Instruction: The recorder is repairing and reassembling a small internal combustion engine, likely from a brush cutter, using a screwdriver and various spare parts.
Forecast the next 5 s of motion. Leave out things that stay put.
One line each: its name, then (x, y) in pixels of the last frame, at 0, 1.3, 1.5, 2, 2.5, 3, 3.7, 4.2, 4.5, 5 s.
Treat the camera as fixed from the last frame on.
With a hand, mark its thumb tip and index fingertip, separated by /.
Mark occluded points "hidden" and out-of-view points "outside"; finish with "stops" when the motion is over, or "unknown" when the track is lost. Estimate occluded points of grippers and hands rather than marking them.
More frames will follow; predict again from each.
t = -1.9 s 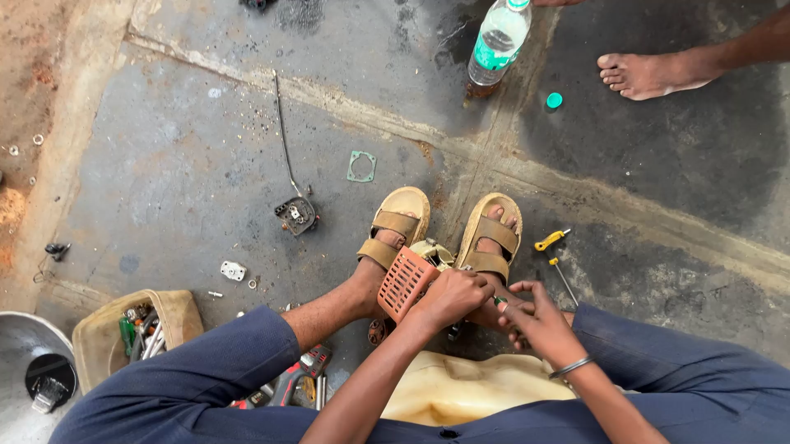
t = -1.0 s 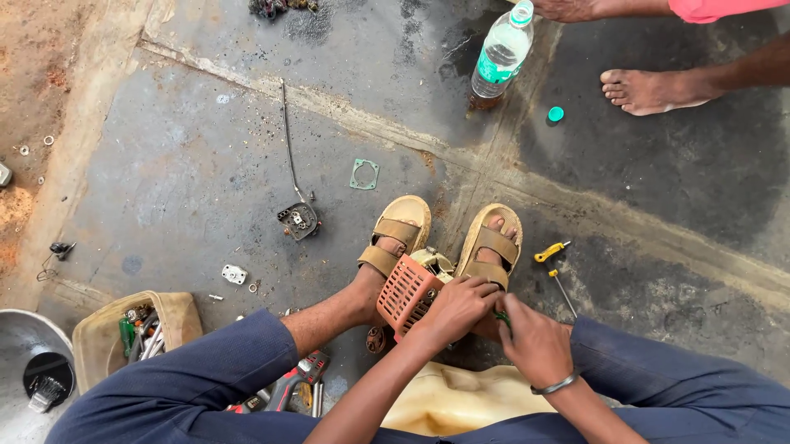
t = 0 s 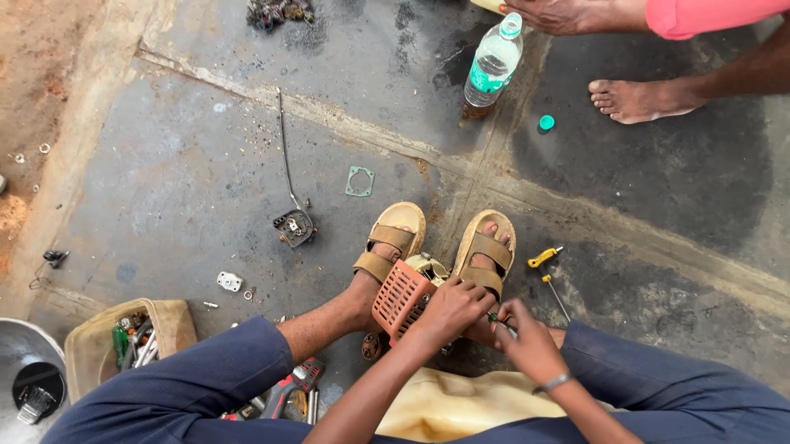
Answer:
small engine with orange cover: (407, 298) (415, 317) (414, 316) (413, 319) (421, 324) (420, 324) (420, 326) (424, 325) (416, 311) (412, 302)
left hand: (478, 310)/(483, 302) (461, 296)/(468, 295) (466, 297)/(466, 299) (458, 304)/(474, 306) (458, 296)/(471, 295) (461, 295)/(472, 295) (463, 299)/(472, 297) (466, 298)/(477, 295) (475, 313)/(492, 308) (480, 310)/(492, 303)
right hand: (493, 326)/(503, 316) (509, 331)/(520, 320) (507, 335)/(518, 325) (507, 335)/(516, 323) (509, 325)/(516, 320) (506, 323)/(515, 322) (510, 324)/(518, 321) (509, 329)/(520, 317) (510, 332)/(506, 306) (507, 325)/(511, 308)

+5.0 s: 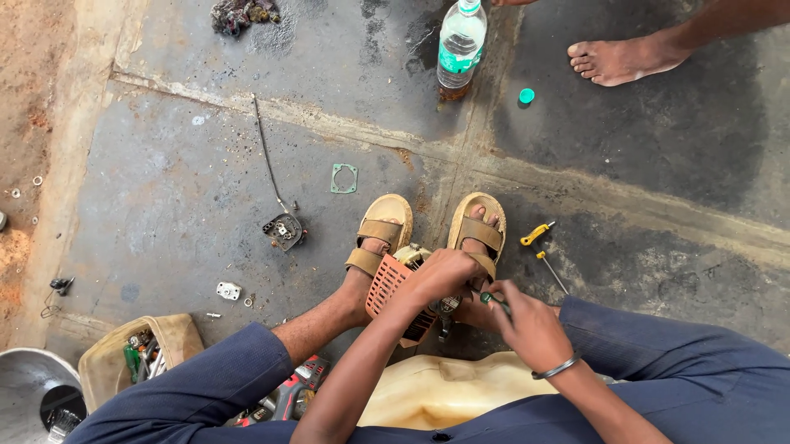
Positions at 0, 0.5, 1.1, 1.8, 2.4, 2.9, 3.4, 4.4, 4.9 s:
green-handled screwdriver: (489, 298) (490, 296) (484, 302) (499, 296) (511, 287) (498, 306) (502, 309) stops
left hand: (468, 293)/(479, 285) (469, 287)/(478, 282) (463, 286)/(469, 285) (449, 275)/(460, 278) (452, 264)/(458, 257) (318, 242)/(311, 236) (333, 229)/(324, 229) (423, 317)/(366, 303) (403, 290)/(372, 253)
right hand: (492, 304)/(495, 287) (485, 299)/(492, 292) (485, 298)/(492, 293) (511, 301)/(511, 285) (523, 292)/(521, 280) (500, 310)/(496, 302) (507, 313)/(502, 307) stops

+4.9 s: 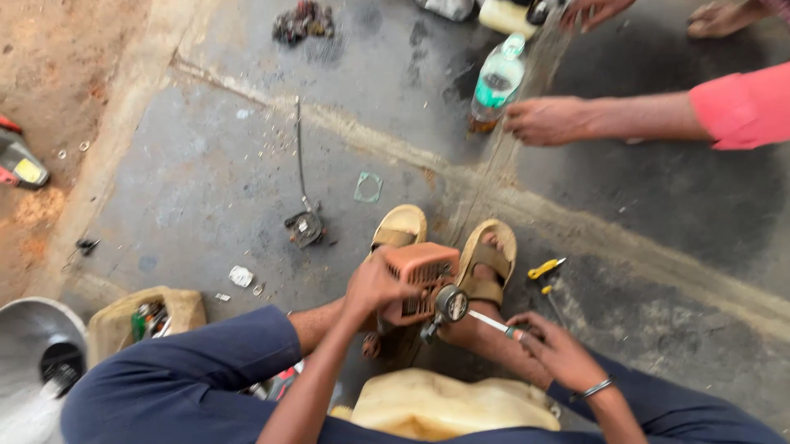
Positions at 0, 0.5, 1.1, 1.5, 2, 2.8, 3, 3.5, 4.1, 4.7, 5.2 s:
green-handled screwdriver: (511, 332) (500, 336) (492, 336) (491, 337) (480, 330) (471, 316) (486, 318) (478, 317) (489, 322) (481, 316) (476, 317)
small engine with orange cover: (417, 281) (443, 286) (446, 282) (442, 283) (443, 283) (441, 278) stops
round black engine part with label: (451, 305) (466, 310) (462, 304) stops
left hand: (419, 294)/(393, 255) (458, 285)/(417, 250) (438, 318)/(451, 259) (442, 319)/(450, 259) (443, 320)/(450, 261) (442, 312)/(456, 268) (445, 311)/(457, 269) (448, 315)/(459, 270) (445, 316)/(460, 269) (431, 320)/(460, 264) (427, 314)/(459, 267)
right hand: (516, 337)/(510, 328) (497, 340)/(498, 330) (492, 333)/(491, 335) (491, 329)/(487, 341) (479, 332)/(475, 325) (493, 324)/(475, 305) (481, 328)/(477, 305) (480, 320)/(486, 321) (484, 331)/(484, 322) (500, 327)/(486, 307) (495, 326)/(479, 309)

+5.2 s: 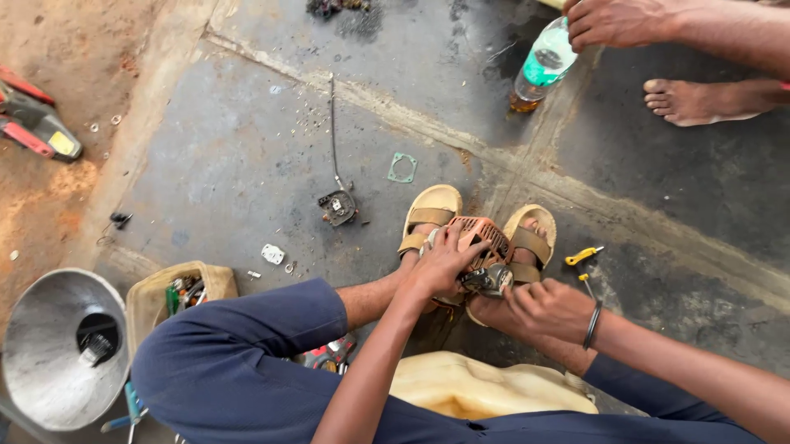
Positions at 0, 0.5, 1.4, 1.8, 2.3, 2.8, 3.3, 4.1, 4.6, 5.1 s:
green-handled screwdriver: (506, 294) (514, 302) (533, 290) (539, 284) (534, 288) (529, 294) (535, 296) (535, 294) (535, 295) (527, 291)
small engine with orange cover: (473, 253) (463, 256) (467, 251) (458, 245) (461, 251) (473, 262) (472, 257) stops
left hand: (454, 290)/(489, 243) (485, 311)/(509, 259) (506, 295)/(524, 280) (515, 291)/(530, 279) (512, 293)/(529, 281) (486, 255)/(493, 232) (473, 247)/(455, 219) stops
right hand: (526, 303)/(509, 286) (521, 318)/(514, 304) (546, 284)/(558, 283) (530, 298)/(540, 267) (538, 296)/(540, 278) (536, 290)/(546, 290) (553, 283)/(555, 300) (554, 279)/(540, 289) (555, 281)/(544, 296) (542, 284)/(534, 285)

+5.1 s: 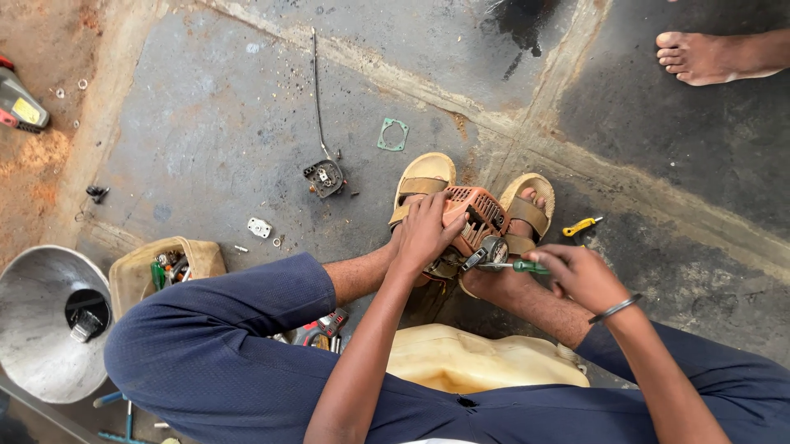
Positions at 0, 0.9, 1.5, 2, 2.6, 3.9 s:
small engine with orange cover: (467, 227) (470, 221) (473, 226) (470, 228) (467, 224) (451, 217)
left hand: (464, 220)/(447, 192) (468, 218)/(449, 192) (470, 222)/(450, 194) (464, 222)/(444, 191) (464, 218)/(446, 192) (495, 276)/(507, 264)
right hand: (536, 258)/(528, 259) (540, 247)/(542, 259) (523, 274)/(512, 267) (530, 275)/(508, 260) (513, 276)/(512, 260) (529, 271)/(532, 259)

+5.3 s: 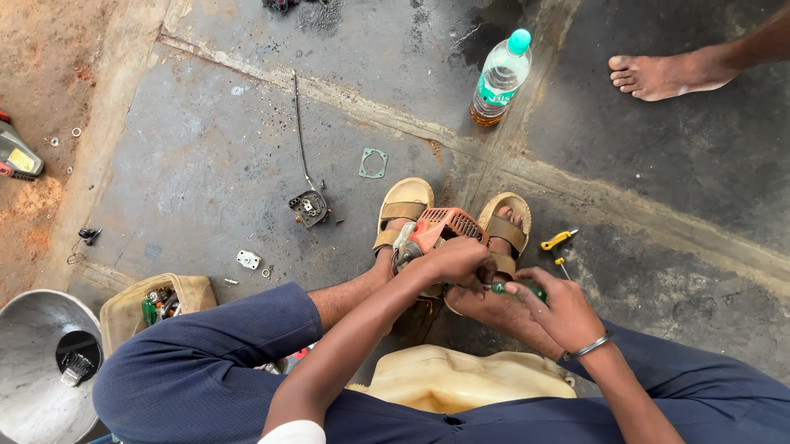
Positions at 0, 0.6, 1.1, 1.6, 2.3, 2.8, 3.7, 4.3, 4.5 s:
green-handled screwdriver: (506, 289) (518, 285) (520, 288) (523, 288) (558, 275) (551, 269) (563, 275) (524, 242) (486, 252)
round black engine part with label: hidden (476, 272) (477, 267) (480, 270) (480, 270) (480, 270) (530, 251) (390, 173) (319, 188)
left hand: (481, 299)/(486, 283) (463, 281)/(473, 273) (462, 286)/(473, 278) (432, 220)/(433, 217) (439, 215)/(416, 200) (443, 247)/(423, 203) (447, 220)/(419, 183) (399, 184)/(386, 153) (332, 197)/(303, 182)
right hand: (509, 291)/(519, 280) (529, 293)/(526, 281) (532, 295)/(528, 284) (533, 296)/(532, 281) (541, 260)/(539, 265) (531, 261)/(531, 267) (537, 251)/(518, 243) (497, 256)/(508, 233) (471, 266)/(481, 242)

